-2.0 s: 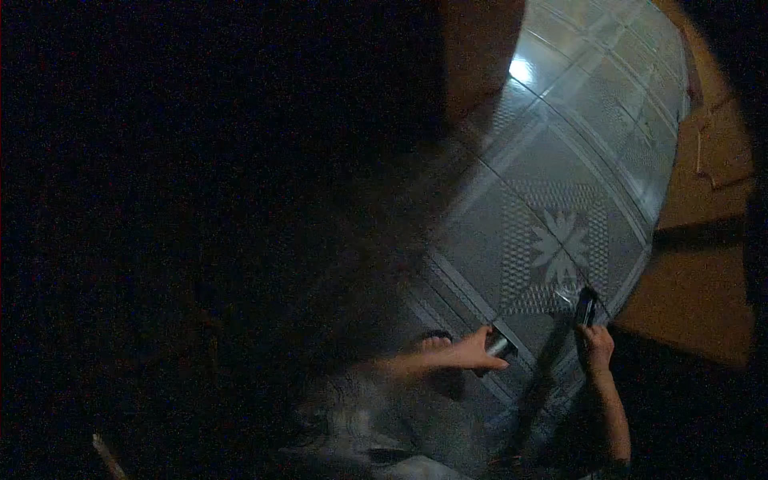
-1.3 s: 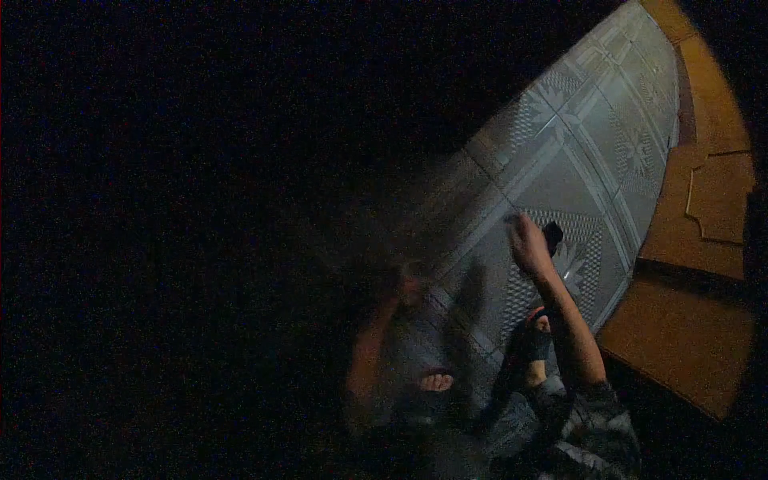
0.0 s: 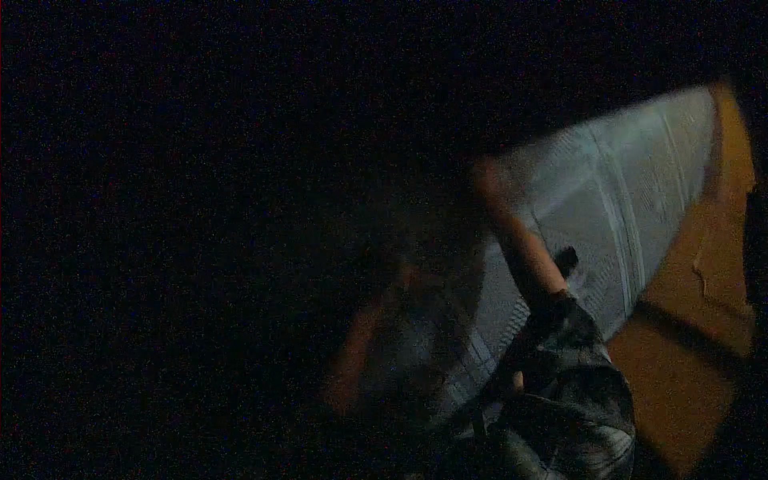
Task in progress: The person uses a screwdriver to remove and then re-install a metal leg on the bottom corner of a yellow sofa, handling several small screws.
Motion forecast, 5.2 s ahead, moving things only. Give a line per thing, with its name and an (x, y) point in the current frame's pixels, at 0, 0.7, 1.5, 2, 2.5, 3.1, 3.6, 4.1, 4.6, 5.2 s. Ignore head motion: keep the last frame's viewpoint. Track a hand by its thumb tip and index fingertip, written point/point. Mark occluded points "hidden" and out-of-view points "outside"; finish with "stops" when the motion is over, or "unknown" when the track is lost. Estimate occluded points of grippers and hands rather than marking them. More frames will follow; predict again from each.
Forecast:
cylindrical metal sofa leg: (391, 248) (344, 249) (320, 244) (312, 239) (310, 241) (362, 232) (620, 364) hidden hidden (727, 123)
small black case: (565, 260) (565, 260) (565, 260) (565, 260) (565, 260) (618, 254) (609, 445) (743, 256) hidden (722, 121)
left hand: (355, 301)/(368, 296) (337, 247)/(353, 249) (313, 239)/(330, 240) (305, 231)/(319, 233) (308, 234)/(317, 237) (370, 234)/(347, 227) (641, 381)/(598, 353) unknown
right hand: (480, 172)/(474, 155) (518, 202)/(522, 201) (499, 241)/(501, 224) (528, 280)/(542, 274) (533, 266)/(542, 273) (598, 255)/(597, 250) (596, 446)/(583, 460) unknown

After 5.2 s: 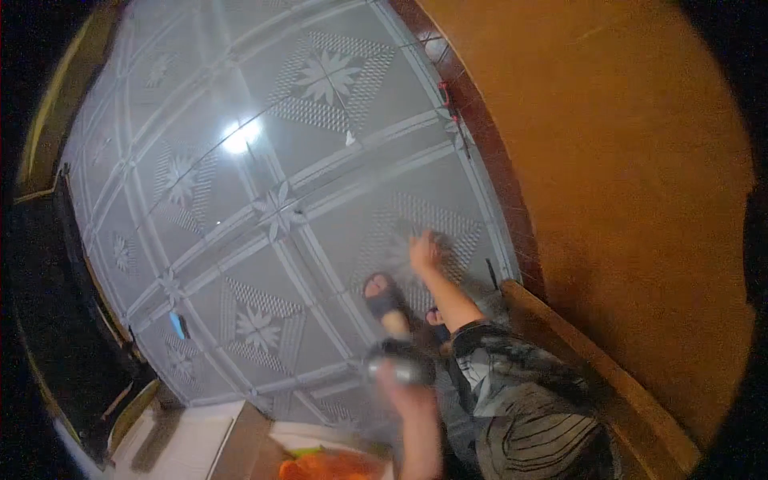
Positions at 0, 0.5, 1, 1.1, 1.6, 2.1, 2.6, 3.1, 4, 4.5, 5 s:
cylindrical metal sofa leg: (404, 371) (411, 336) (401, 345) (384, 381) (165, 463) (136, 431) (148, 462) (154, 441) (160, 381) (164, 357) (169, 355)
red and black screwdriver: (451, 110) (431, 163) (400, 240) (393, 301) (111, 415) hidden hidden (91, 353) (148, 296) (134, 311) (134, 311)
small black case: (397, 353) (421, 325) (418, 340) (411, 376) (285, 431) (192, 451) (142, 453) hidden hidden (153, 355) (153, 355)
left hand: (385, 361)/(392, 348) (410, 327)/(416, 329) (399, 338)/(406, 337) (377, 374)/(389, 365) (149, 454)/(159, 442) (126, 428)/(130, 418) (147, 464)/(145, 456) (149, 438)/(150, 431) (161, 344)/(166, 349) (163, 353)/(166, 353) (167, 351)/(171, 353)
right hand: (415, 234)/(424, 233) (451, 158)/(456, 156) (418, 258)/(427, 264) (422, 306)/(433, 311) (227, 355)/(240, 366) (45, 226)/(42, 220) (50, 318)/(45, 316) (112, 357)/(109, 355) (162, 285)/(164, 281) (132, 300)/(135, 304) (134, 298)/(136, 296)

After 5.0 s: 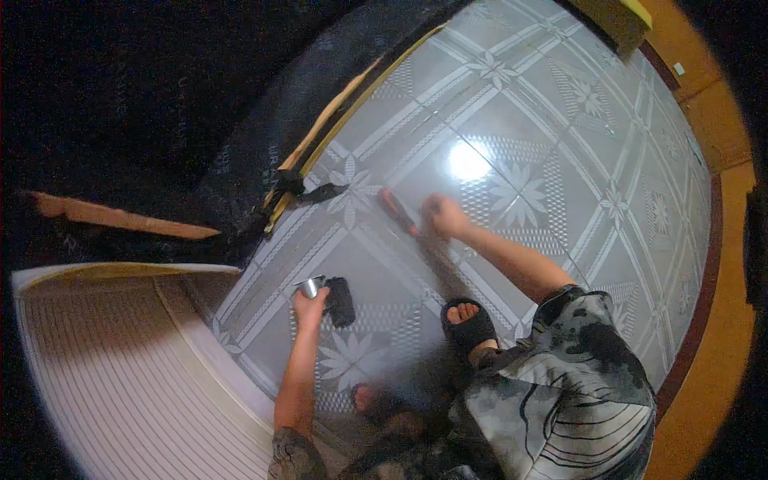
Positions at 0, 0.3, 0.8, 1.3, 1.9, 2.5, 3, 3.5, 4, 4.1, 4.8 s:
cylindrical metal sofa leg: (312, 288) (317, 285) (310, 286) (301, 295) (306, 308) (277, 316) (273, 282) (251, 256) (264, 269) (268, 274) (279, 294)
small black case: (340, 301) (340, 301) (340, 301) (340, 301) (337, 306) (330, 379) stops
small black screw: hidden hidden hidden hidden hidden hidden (319, 282) (310, 284) (282, 266) (282, 273) hidden
left hand: (324, 290)/(313, 287) (320, 277)/(316, 277) (296, 277)/(303, 277) (285, 285)/(294, 284) (294, 296)/(304, 294) (275, 307)/(274, 304) (275, 270)/(270, 271) (254, 251)/(255, 251) (261, 266)/(264, 265) (264, 272)/(265, 271) (265, 297)/(271, 294)
right hand: (422, 212)/(421, 211) (427, 216)/(432, 210) (431, 208)/(429, 201) (417, 206)/(413, 201) (351, 288)/(338, 287) (330, 342)/(329, 338) (321, 283)/(322, 283) (316, 289)/(314, 287) (283, 265)/(283, 265) (281, 272)/(285, 272) (339, 264)/(331, 253)

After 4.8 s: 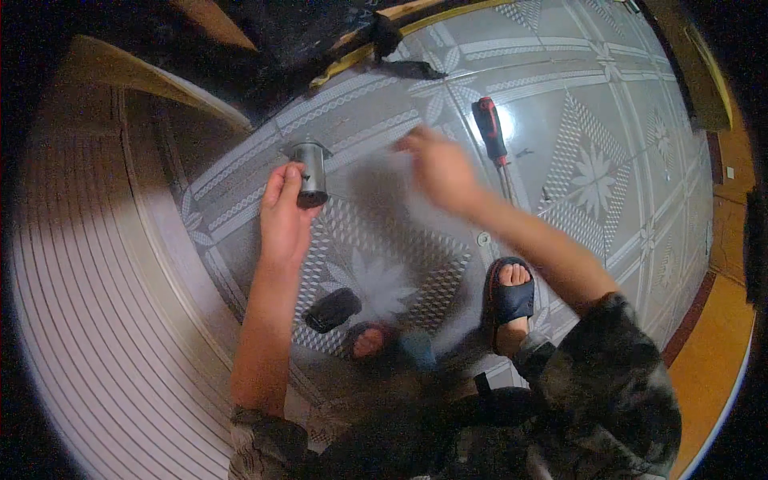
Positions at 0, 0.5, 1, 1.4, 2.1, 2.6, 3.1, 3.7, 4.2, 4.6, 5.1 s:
cylindrical metal sofa leg: (311, 173) (298, 190) (307, 195) (291, 192) (289, 110) (285, 114) (284, 112) (283, 111) (292, 145) (284, 147) (284, 147)
red and black screwdriver: (498, 152) (478, 131) (400, 224) (390, 228) (348, 187) (348, 165) (348, 163) (345, 162) (378, 144) (407, 170) (513, 206)
left hand: (289, 172)/(298, 170) (283, 183)/(291, 183) (280, 189)/(291, 189) (268, 187)/(279, 185) (266, 110)/(282, 109) (259, 115)/(277, 112) (260, 113)/(277, 111) (263, 113)/(279, 112) (304, 152)/(304, 140) (332, 122)/(323, 123) (348, 123)/(350, 120)
right hand: (414, 162)/(406, 144) (496, 148)/(498, 135) (417, 240)/(424, 226) (402, 239)/(416, 237) (360, 194)/(358, 211) (360, 174)/(357, 191) (358, 171)/(356, 186) (355, 171)/(353, 186) (381, 160)/(395, 163) (415, 184)/(429, 188) (526, 225)/(529, 220)

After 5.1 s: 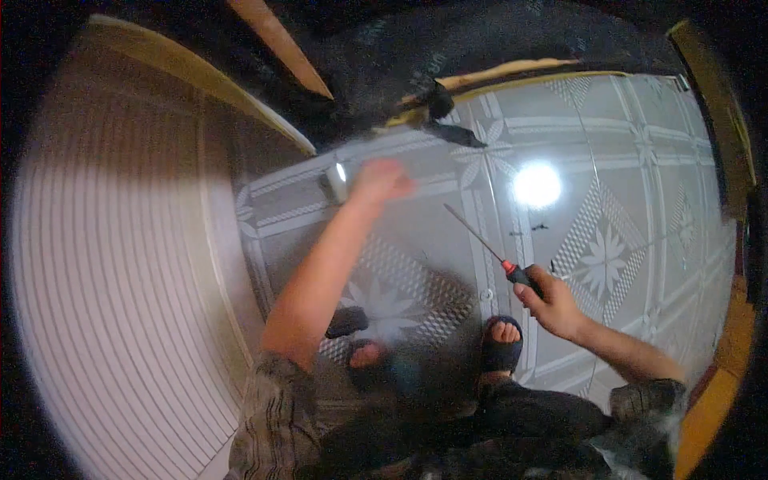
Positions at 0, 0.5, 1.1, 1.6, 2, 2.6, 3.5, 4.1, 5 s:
cylindrical metal sofa leg: (338, 180) (338, 180) (338, 180) (338, 180) (338, 180) (338, 180) (347, 167) (354, 158) (350, 154)
red and black screwdriver: (514, 271) (472, 256) (459, 257) (433, 260) (406, 248) (388, 237) (382, 211) (388, 207) (378, 201)
left hand: (393, 171)/(396, 167) (380, 190)/(389, 186) (363, 201)/(370, 197) (349, 198)/(356, 194) (345, 182)/(354, 180) (345, 169)/(354, 170) (350, 134)/(358, 135) (351, 135)/(354, 134) (349, 127)/(352, 129)
right hand: (518, 290)/(524, 286) (481, 271)/(485, 262) (471, 270)/(475, 272) (443, 270)/(440, 278) (412, 253)/(413, 270) (395, 244)/(397, 261) (386, 217)/(379, 229) (393, 215)/(394, 226) (387, 205)/(378, 226)

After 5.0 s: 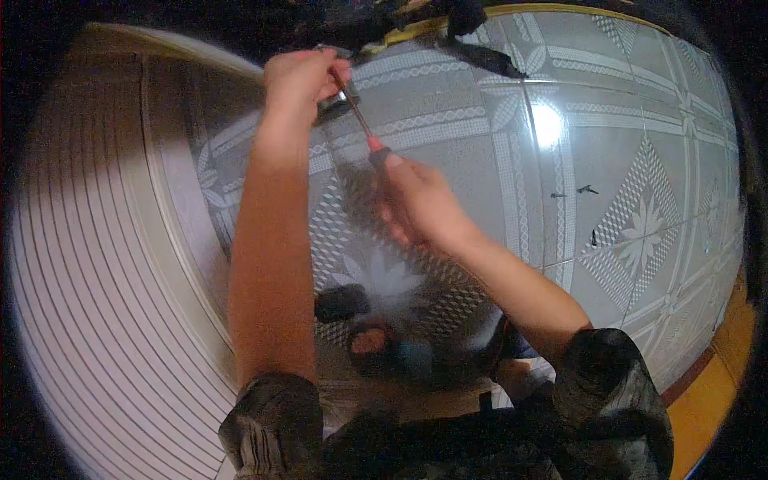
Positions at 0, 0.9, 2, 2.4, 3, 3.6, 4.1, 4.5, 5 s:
cylindrical metal sofa leg: (334, 86) (317, 73) (324, 78) (326, 79) (310, 74) stops
red and black screwdriver: (378, 151) (398, 139) (380, 148) (392, 145) (389, 149) (391, 149) (389, 148) (388, 146) (396, 144)
left hand: (332, 50)/(336, 53) (353, 73)/(367, 70) (325, 72)/(342, 73) (325, 71)/(340, 73) (337, 66)/(336, 75) (337, 68)/(342, 74) (335, 72)/(345, 73) (329, 75)/(335, 79) (330, 75)/(337, 79)
right hand: (391, 157)/(378, 185) (422, 175)/(421, 173) (419, 174)/(389, 183) (410, 181)/(414, 178) (401, 190)/(423, 169) (420, 174)/(407, 176) (405, 179)/(422, 165) (390, 191)/(409, 172) (411, 181)/(431, 156)

